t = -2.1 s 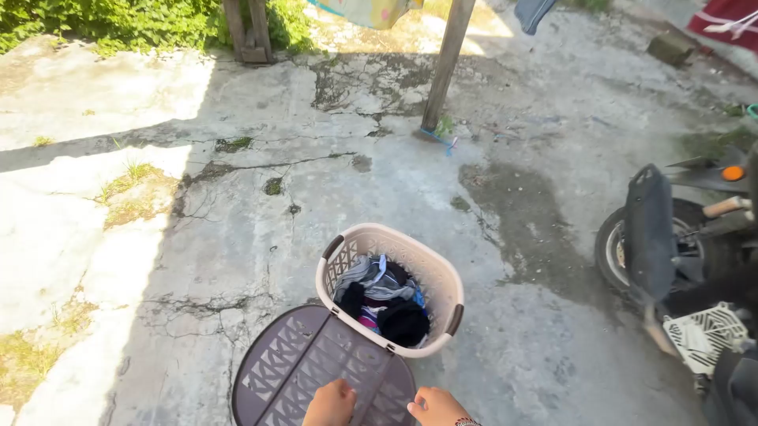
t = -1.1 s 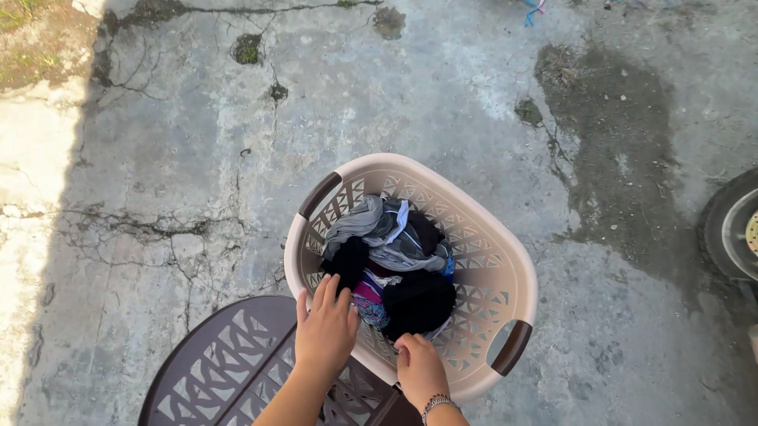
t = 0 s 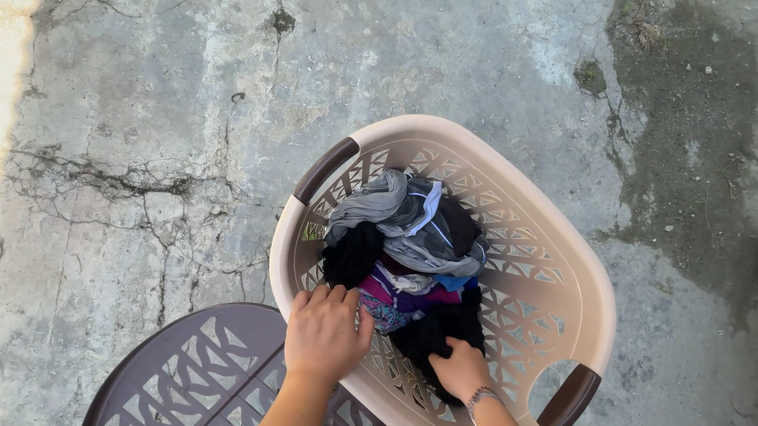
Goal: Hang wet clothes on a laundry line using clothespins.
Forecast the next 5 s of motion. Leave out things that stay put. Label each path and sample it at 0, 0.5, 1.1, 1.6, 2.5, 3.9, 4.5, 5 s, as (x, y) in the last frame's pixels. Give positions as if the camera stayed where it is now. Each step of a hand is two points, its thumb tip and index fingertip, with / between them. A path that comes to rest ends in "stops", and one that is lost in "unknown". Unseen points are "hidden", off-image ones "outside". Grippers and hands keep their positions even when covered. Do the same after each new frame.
maroon shirt: hidden hidden hidden (451, 258) (447, 264) (637, 303) hidden hidden
black garment: (436, 337) (427, 343) (460, 322) (460, 322) (460, 322) (460, 322) hidden hidden
gray garment with pale trim: (409, 225) (409, 225) (385, 242) (393, 252) (393, 252) (393, 252) hidden hidden
left hand: (363, 308)/(350, 313) (360, 312)/(348, 314) (358, 318)/(348, 320) (355, 321)/(345, 321) (353, 326)/(345, 326) (757, 290)/(721, 254) unknown
right hand: (434, 359)/(447, 342) (437, 351)/(458, 335) (362, 297)/(362, 285) (422, 275)/(444, 275) (439, 291)/(455, 270) outside/(735, 373) unknown

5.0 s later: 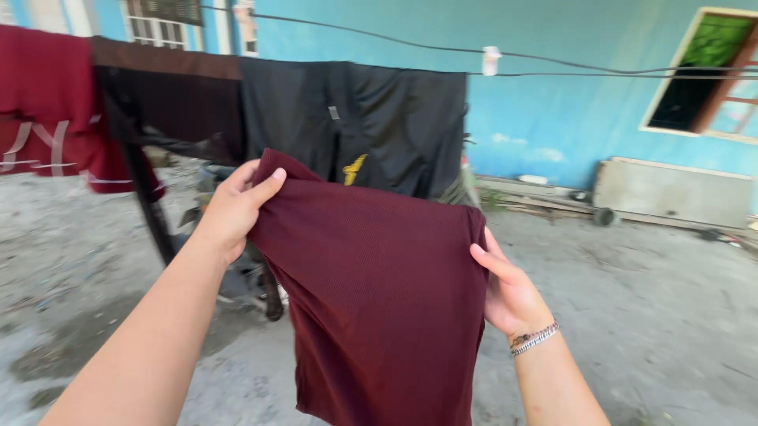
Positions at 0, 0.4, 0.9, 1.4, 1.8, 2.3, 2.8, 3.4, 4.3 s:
maroon shirt: (379, 296) (415, 225) (433, 191) (461, 134) (468, 145) (459, 133) (451, 124) (482, 119) (500, 112)
left hand: (280, 172)/(285, 165) (340, 125)/(347, 149) (407, 115)/(410, 110) (408, 37)/(398, 38) (419, 47)/(398, 42) (398, 58)/(387, 61) (376, 80)/(375, 86) (395, 45)/(392, 52) (416, 58)/(402, 56)
right hand: (474, 246)/(461, 215) (482, 185)/(492, 153) (492, 151)/(495, 145) (539, 45)/(540, 7) (517, 82)/(540, 77) (548, 67)/(560, 56) (537, 110)/(529, 115) (571, 82)/(554, 93) (583, 80)/(616, 72)

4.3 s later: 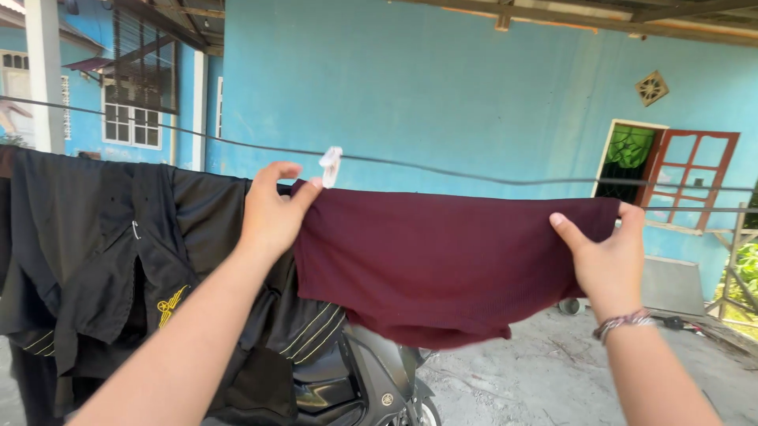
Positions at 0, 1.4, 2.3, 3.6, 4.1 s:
right hand: (556, 220)/(600, 211) outside outside outside outside

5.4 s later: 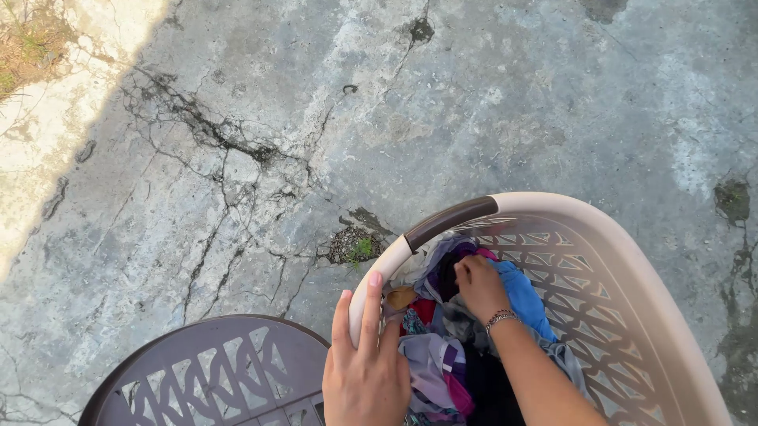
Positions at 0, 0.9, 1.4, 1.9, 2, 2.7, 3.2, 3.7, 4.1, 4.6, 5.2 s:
red T-shirt: (423, 311) (419, 322) (474, 385) hidden hidden hidden hidden hidden hidden hidden hidden
left hand: (389, 351)/(391, 316) (394, 359)/(395, 325) (396, 373)/(395, 337) outside outside unknown
right hand: (456, 265)/(459, 268) (430, 319)/(432, 323) (502, 409)/(523, 413) outside outside unknown

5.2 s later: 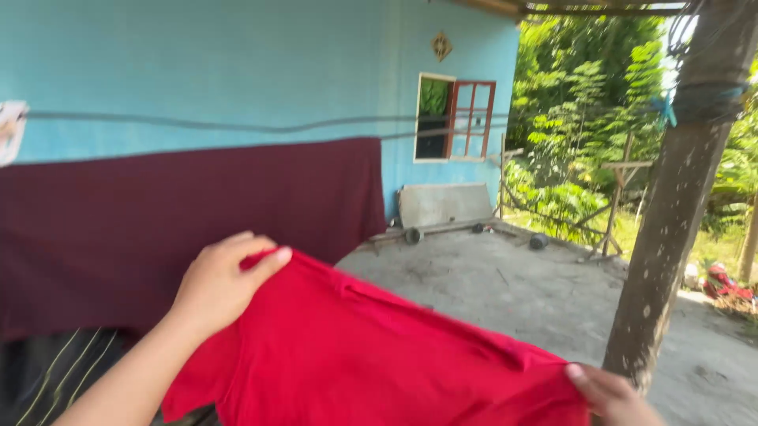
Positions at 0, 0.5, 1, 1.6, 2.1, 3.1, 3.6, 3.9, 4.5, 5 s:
red T-shirt: (373, 361) (370, 316) (326, 206) (346, 251) (351, 254) (368, 246) (362, 247) (338, 234) (357, 229) (359, 236)
left hand: (284, 253)/(275, 252) (240, 211)/(268, 225) (219, 103)/(223, 104) (247, 160)/(245, 164) (273, 200)/(262, 200) (320, 307)/(314, 317) (339, 349)/(331, 348) (237, 242)/(242, 234) (238, 173)/(250, 171) (241, 188)/(247, 190)
right hand: (576, 366)/(576, 370) (500, 228)/(484, 234) (430, 108)/(411, 99) (421, 128)/(417, 138) (431, 170)/(424, 165) (449, 282)/(441, 271) (447, 295)/(438, 279) (426, 279)/(425, 255) (484, 178)/(478, 174) (493, 199)/(486, 192)

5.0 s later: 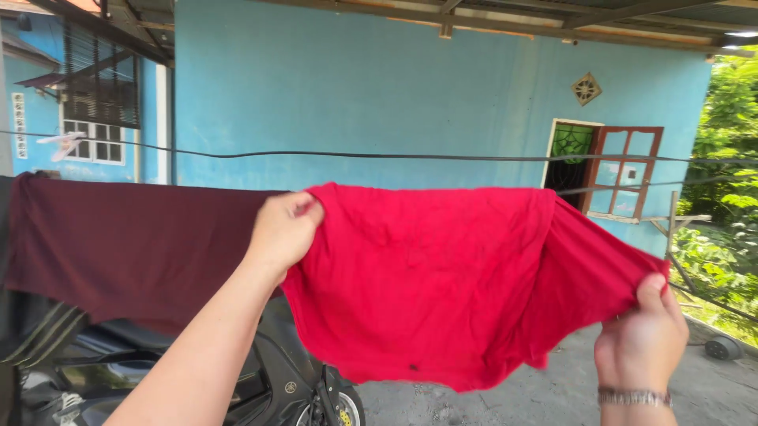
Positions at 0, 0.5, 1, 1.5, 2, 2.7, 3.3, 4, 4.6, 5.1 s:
red T-shirt: (438, 282) (429, 273) (424, 275) (390, 278) (353, 261) (341, 292) (368, 271) (423, 247) (420, 266) (426, 268)
left hand: (323, 208)/(331, 211) (251, 198)/(246, 208) (299, 219)/(283, 236) (232, 163)/(225, 167) (251, 179)/(240, 182) (235, 212)/(239, 221) (230, 184)/(231, 189) (282, 162)/(280, 167) (256, 170)/(241, 175) (241, 160)/(235, 156)
right hand: (656, 272)/(644, 260) (664, 197)/(648, 192) (574, 228)/(565, 225) (726, 131)/(663, 130) (522, 241)/(527, 233) (485, 250)/(483, 235) (508, 240)/(518, 230) (572, 155)/(568, 148) (577, 173)/(570, 163) (579, 186)/(588, 173)

